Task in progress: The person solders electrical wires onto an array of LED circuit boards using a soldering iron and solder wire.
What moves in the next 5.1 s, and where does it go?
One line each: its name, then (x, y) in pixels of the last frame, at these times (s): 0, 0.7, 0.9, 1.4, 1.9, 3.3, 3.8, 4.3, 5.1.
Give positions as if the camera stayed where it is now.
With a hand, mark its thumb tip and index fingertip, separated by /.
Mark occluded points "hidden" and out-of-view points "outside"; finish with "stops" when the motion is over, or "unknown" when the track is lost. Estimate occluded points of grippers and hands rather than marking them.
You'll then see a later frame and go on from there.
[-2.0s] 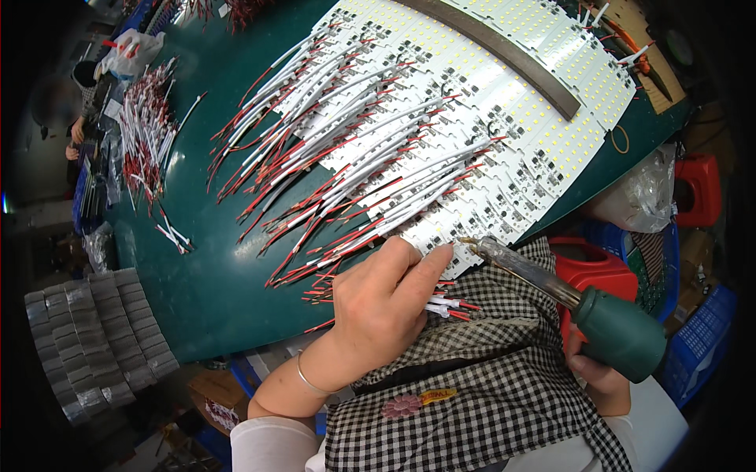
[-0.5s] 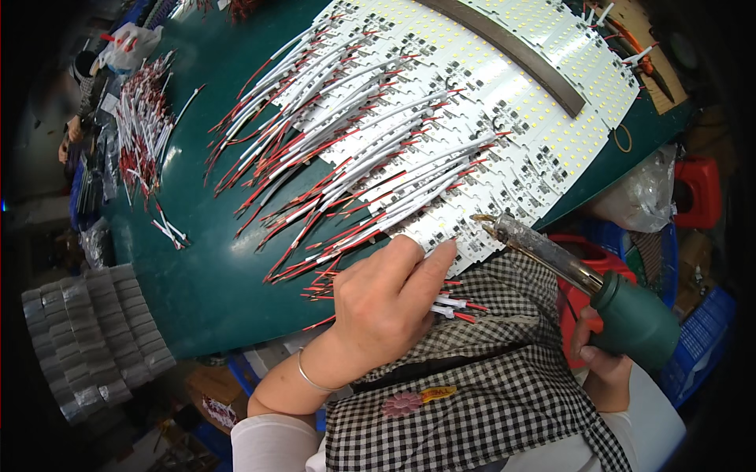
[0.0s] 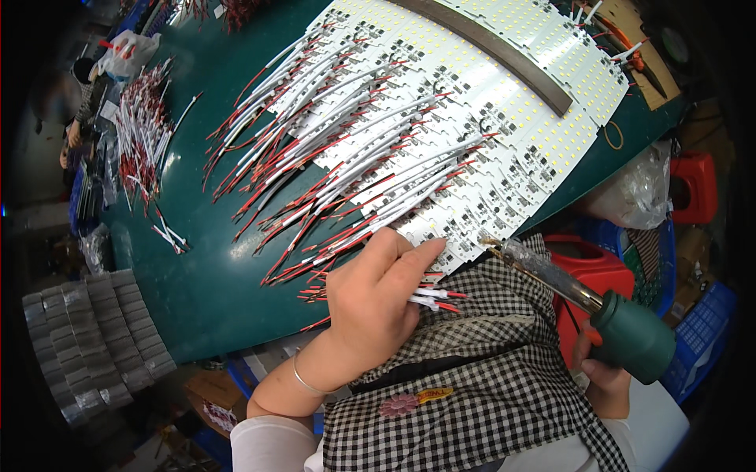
green soldering gun: (606, 312) (575, 324) (571, 326) (624, 303) (625, 298) (598, 300) (595, 301) (576, 305) (603, 304)
handful of red and white wires: (385, 294) (393, 300) (394, 302) (390, 302) (397, 300) (409, 294) stops
left hand: (406, 279)/(439, 241) (411, 285)/(448, 250) (416, 283)/(447, 251) (418, 289)/(447, 252) (438, 275)/(435, 257) (422, 271)/(456, 231) (427, 274)/(455, 229) (438, 266)/(456, 233) (439, 268)/(459, 233)
right hand: (577, 359)/(586, 335) (552, 361)/(561, 347) (553, 359)/(560, 343) (585, 366)/(597, 312) (590, 360)/(603, 307) (572, 353)/(576, 341) (569, 355)/(572, 339) (558, 343)/(565, 326) (578, 348)/(584, 337)

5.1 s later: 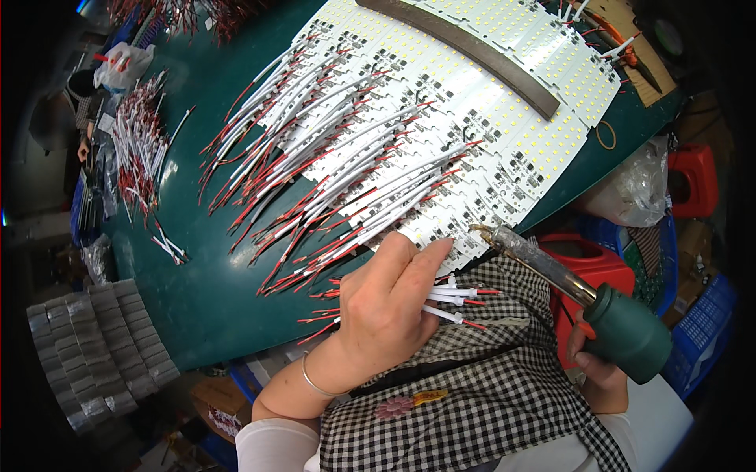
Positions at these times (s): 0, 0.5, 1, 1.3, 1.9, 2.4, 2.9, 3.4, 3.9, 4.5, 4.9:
green soldering gun: (599, 306) (585, 324) (571, 330) (611, 313) (626, 301) (611, 295) (604, 292) (587, 295) (578, 300) (609, 302) (594, 312)
handful of red and white wires: (402, 303) (401, 302) (404, 304) (403, 304) (385, 316) (411, 287) (409, 290) (417, 294) (416, 297) (414, 294) (411, 292)
left hand: (430, 275)/(448, 240) (414, 281)/(453, 244) (422, 283)/(452, 246) (414, 288)/(453, 249) (420, 271)/(429, 253) (412, 263)/(459, 228) (416, 265)/(454, 233) (428, 268)/(459, 230) (432, 267)/(458, 230) (428, 263)/(459, 227) (430, 264)/(464, 235)
right hand: (574, 351)/(581, 339) (560, 362)/(568, 340) (556, 355)/(563, 347) (574, 371)/(580, 352) (587, 358)/(603, 307) (575, 355)/(588, 304) (574, 351)/(584, 303) (569, 344)/(572, 325) (565, 335)/(568, 320) (578, 359)/(589, 309) (571, 354)/(574, 344)

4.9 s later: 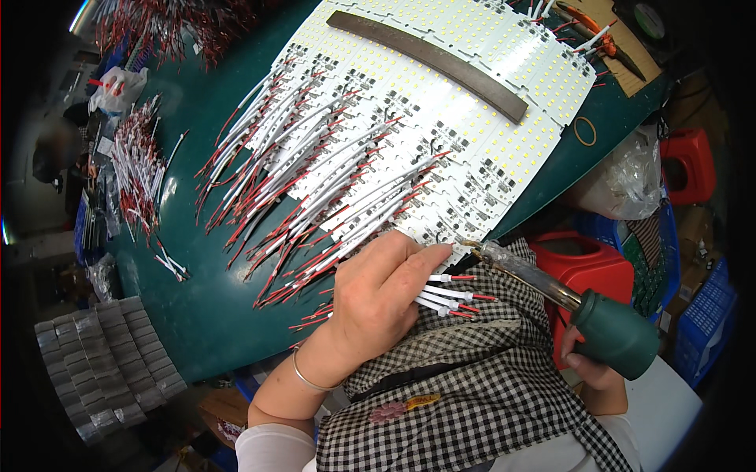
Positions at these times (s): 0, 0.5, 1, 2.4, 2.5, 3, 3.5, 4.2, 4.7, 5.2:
green soldering gun: (586, 310) (579, 314) (625, 297) (603, 283) (602, 284) (588, 289) (573, 295) (609, 293) (585, 307) (578, 313)
left hand: (413, 272)/(442, 243) (417, 271)/(445, 243) (422, 258)/(428, 233) (415, 260)/(440, 228) (415, 262)/(441, 230) (418, 262)/(443, 225) (419, 260)/(447, 224) (409, 261)/(436, 222) (421, 265)/(449, 232) (419, 274)/(452, 235)
right hand: (564, 354)/(567, 343) (561, 350)/(569, 333) (590, 358)/(599, 302) (578, 341)/(580, 305) (576, 346)/(580, 298) (570, 341)/(573, 330) (557, 337)/(564, 320) (575, 353)/(585, 301) (564, 352)/(567, 335) (561, 350)/(568, 333)

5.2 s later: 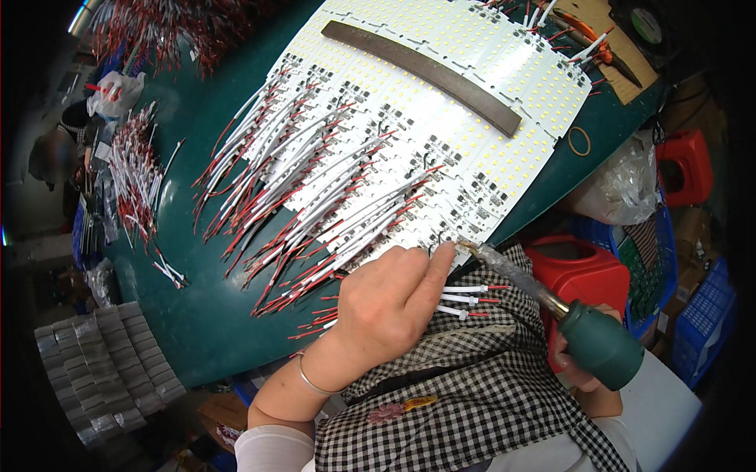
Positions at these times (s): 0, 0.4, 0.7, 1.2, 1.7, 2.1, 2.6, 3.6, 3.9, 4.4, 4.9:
green soldering gun: (572, 320) (636, 311) (633, 300) (610, 299) (603, 293) (597, 293) (586, 294) (573, 291) (595, 285) (601, 306) (571, 310)
handful of red and white wires: (399, 306) (398, 298) (351, 309) (378, 296) (386, 296) (386, 295) (390, 296) (394, 296) (393, 298) (388, 293) (391, 302)
left hand: (414, 283)/(446, 246) (416, 281)/(446, 245) (392, 270)/(405, 217) (399, 260)/(435, 216) (416, 259)/(443, 227) (401, 267)/(447, 228) (409, 267)/(445, 229) (417, 264)/(447, 227) (415, 265)/(448, 228) (411, 269)/(455, 232) (413, 274)/(453, 234)
right hand: (555, 356)/(562, 338) (586, 346)/(596, 325) (589, 358)/(605, 308) (575, 358)/(588, 307) (571, 354)/(581, 305) (565, 352)/(577, 305) (564, 347)/(570, 334) (558, 340)/(561, 322) (566, 342)/(569, 305) (568, 358)/(573, 341) (550, 354)/(557, 341)

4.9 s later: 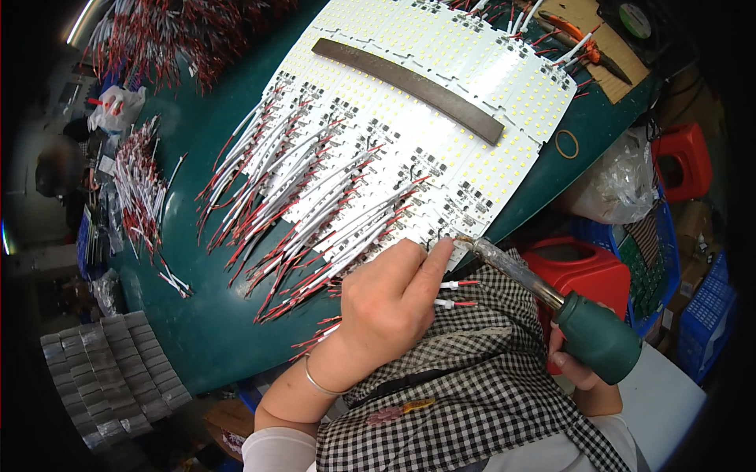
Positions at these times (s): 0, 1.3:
green soldering gun: (568, 310) (610, 293)
left hand: (410, 280)/(446, 240) (392, 264)/(444, 217)
right hand: (548, 354)/(555, 342) (578, 349)/(581, 327)

